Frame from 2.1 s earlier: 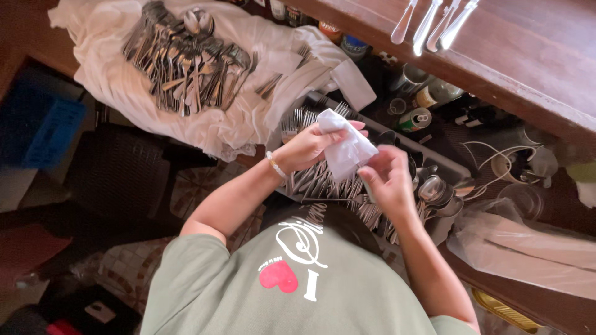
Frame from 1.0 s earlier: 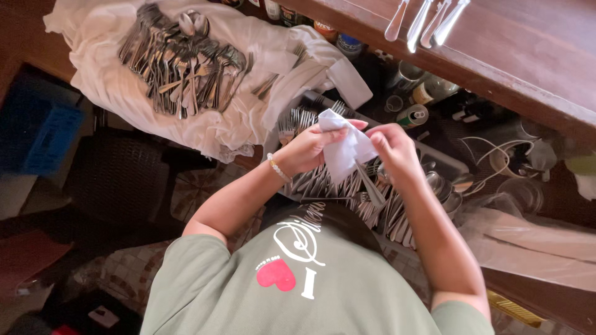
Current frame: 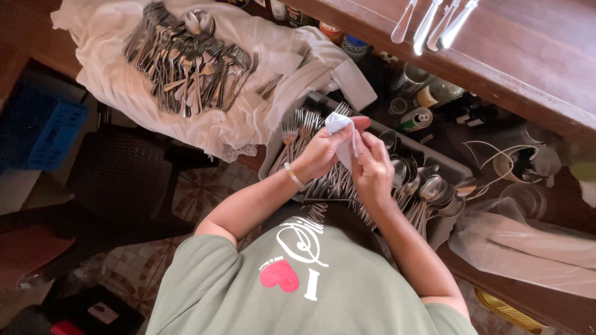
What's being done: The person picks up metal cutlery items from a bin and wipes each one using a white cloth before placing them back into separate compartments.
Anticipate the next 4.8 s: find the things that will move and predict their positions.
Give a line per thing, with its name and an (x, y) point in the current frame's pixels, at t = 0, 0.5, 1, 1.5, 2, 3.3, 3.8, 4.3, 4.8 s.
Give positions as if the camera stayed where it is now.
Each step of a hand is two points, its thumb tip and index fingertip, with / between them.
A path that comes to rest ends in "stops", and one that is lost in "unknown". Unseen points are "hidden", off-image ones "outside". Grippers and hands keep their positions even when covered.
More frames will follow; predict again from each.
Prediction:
white paper napkin: (343, 136) (334, 130) (345, 134) (331, 124) (330, 108) (334, 96) (340, 99) (338, 106) (349, 104)
metal spoon and fork pair: (356, 166) (350, 164) (353, 181) (338, 172) (332, 149) (336, 136) (337, 158) (331, 171) (338, 158)
left hand: (348, 125)/(363, 119) (345, 126)/(359, 117) (343, 125)/(359, 125) (330, 121)/(341, 106) (302, 119)/(328, 142) (337, 108)/(337, 130) (350, 123)/(359, 135) (349, 127)/(362, 137) (351, 123)/(372, 128)
right hand: (352, 149)/(355, 131) (351, 156)/(350, 131) (354, 139)/(347, 137) (349, 150)/(335, 148) (327, 172)/(330, 169) (330, 161)/(333, 154) (336, 187)/(329, 188) (335, 187)/(325, 183) (334, 182)/(332, 181)

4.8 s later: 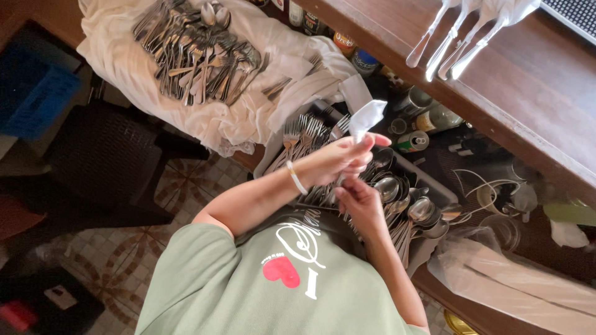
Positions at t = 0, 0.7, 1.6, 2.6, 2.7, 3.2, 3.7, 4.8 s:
white paper napkin: (366, 119) (363, 120) (367, 125) (401, 86) (427, 69) (499, 31) hidden hidden
metal spoon and fork pair: (346, 167) (352, 151) (355, 157) (389, 120) (414, 105) (477, 59) (471, 67) (471, 67)
left hand: (367, 137)/(385, 145) (355, 154)/(360, 151) (362, 158)/(363, 152) (335, 123)/(341, 118) (322, 128)/(325, 123) (299, 157)/(298, 148) (308, 171)/(295, 144) (303, 145)/(302, 128)
right hand: (338, 190)/(336, 189) (339, 179)/(342, 177) (341, 177)/(349, 175) (376, 152)/(389, 141) (399, 138)/(412, 128) (471, 60)/(481, 62) (454, 155)/(458, 150) (358, 99)/(361, 97)

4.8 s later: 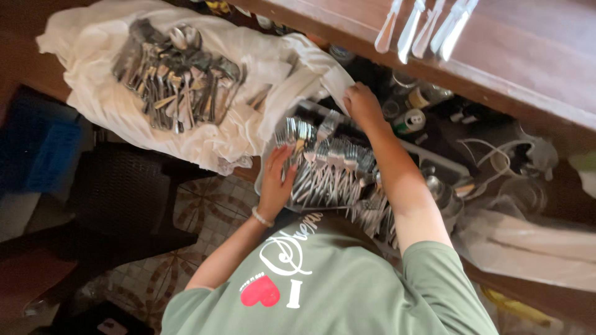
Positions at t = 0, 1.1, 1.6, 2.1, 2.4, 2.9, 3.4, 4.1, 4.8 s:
white paper napkin: (339, 86) (348, 96) (369, 148) (334, 120) (356, 151) (361, 150) (365, 159) (362, 159) (276, 158)
white paper napkin: hidden hidden (341, 108) (341, 108) (341, 108) (341, 108) (341, 108) (341, 108) (350, 95)
left hand: (294, 166)/(289, 149) (302, 150)/(299, 135) (338, 139)/(348, 134) (340, 143)/(346, 128) (361, 158)/(361, 148) (357, 158)/(363, 153) (346, 149)/(358, 146) (351, 150)/(360, 141) (262, 157)/(264, 146)
right hand: (345, 99)/(348, 97) (370, 112)/(367, 107) (398, 158)/(392, 147) (382, 157)/(383, 152) (365, 163)/(372, 159) (366, 164)/(374, 156) (380, 158)/(377, 155) (376, 167)/(372, 164) (354, 107)/(353, 106)

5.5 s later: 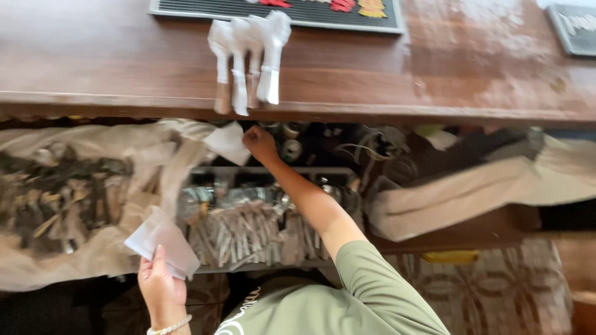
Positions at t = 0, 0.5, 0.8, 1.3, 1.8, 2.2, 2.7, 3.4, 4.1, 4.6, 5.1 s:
white paper napkin: (163, 243) (220, 204) (236, 199) (257, 181) (274, 205) (275, 195) (282, 212) (186, 208) (188, 234) (170, 246) (184, 235)
white paper napkin: (229, 142) (272, 189) (285, 197) (315, 195) (316, 212) (293, 226) (284, 225) (192, 210) (193, 235) (172, 247) (186, 236)
metal fork: hidden hidden hidden hidden hidden hidden hidden (296, 218) (266, 197) (350, 190) (348, 207)
left hand: (159, 246)/(158, 235) (222, 206)/(222, 197) (238, 204)/(239, 196) (256, 194)/(260, 185) (271, 203)/(280, 194) (273, 207)/(282, 197) (270, 208)/(278, 200) (186, 219)/(187, 208) (177, 240)/(175, 232) (160, 250)/(156, 239) (179, 241)/(175, 229)
right hand: (244, 137)/(246, 138) (299, 191)/(296, 186) (312, 202)/(311, 196) (343, 204)/(337, 187) (342, 214)/(319, 197) (311, 219)/(308, 216) (302, 223)/(301, 222) (295, 205)/(292, 202) (269, 208)/(274, 204) (352, 207)/(354, 205) (348, 219)/(352, 219)

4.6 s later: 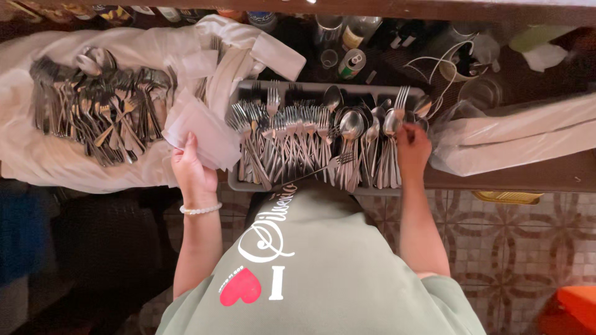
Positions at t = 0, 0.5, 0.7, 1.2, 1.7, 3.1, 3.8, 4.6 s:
white paper napkin: (202, 132) (215, 121) (215, 126) (220, 126) (288, 121) (296, 119) (297, 141) (279, 138)
white paper napkin: (206, 136) (219, 125) (218, 130) (223, 130) (288, 129) (294, 126) (296, 148) (280, 141)
metal fork: (401, 107) (394, 128) (392, 128) (399, 125) (342, 145) (314, 135) (355, 178) (316, 120)
metal spoon: (391, 130) (399, 127) (397, 127) (398, 129) (324, 151) (296, 159) (339, 212) (302, 141)
left hand: (193, 133)/(189, 123) (209, 126)/(207, 113) (209, 127)/(208, 116) (217, 127)/(216, 115) (284, 127)/(291, 117) (294, 126)/(304, 104) (292, 149)/(307, 142) (252, 126)/(268, 112)
right hand: (399, 127)/(402, 125) (391, 142)/(395, 142) (389, 140)/(394, 142) (397, 132)/(398, 132) (345, 149)/(345, 148) (320, 146)/(324, 141) (346, 136)/(311, 79) (318, 132)/(306, 116)

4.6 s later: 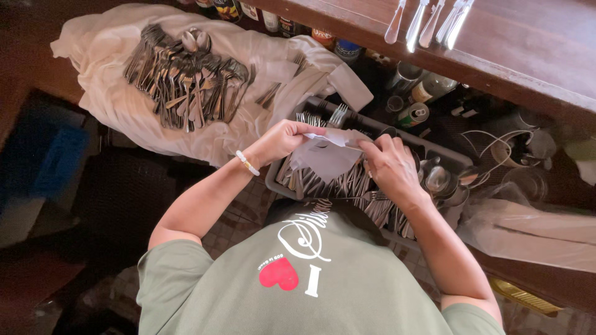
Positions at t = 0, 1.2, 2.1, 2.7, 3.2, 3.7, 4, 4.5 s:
white paper napkin: (328, 155) (342, 133) (361, 137) (342, 134) (328, 144) (340, 142) (347, 154) (348, 135)
white paper napkin: (328, 158) (342, 137) (363, 137) (344, 136) (330, 146) (341, 145) (348, 159) (350, 137)
metal fork: (365, 149) (382, 111) (405, 140) (375, 139) (352, 168) (362, 180) (364, 192) hidden
metal spoon: (365, 151) (384, 110) (405, 138) (374, 137) (352, 168) (362, 180) (364, 192) hidden
left hand: (307, 140)/(324, 132) (315, 126)/(324, 116) (334, 137)/(349, 123) (318, 132)/(332, 114) (317, 125)/(333, 111) (335, 132)/(352, 124) (347, 140)/(364, 133) (342, 126)/(359, 119)
right hand: (365, 159)/(359, 142) (371, 127)/(367, 122) (342, 140)/(343, 136) (376, 152)/(378, 128) (356, 173)/(351, 177) (364, 161)/(365, 152) (360, 146)/(353, 143) (329, 183)/(331, 152)

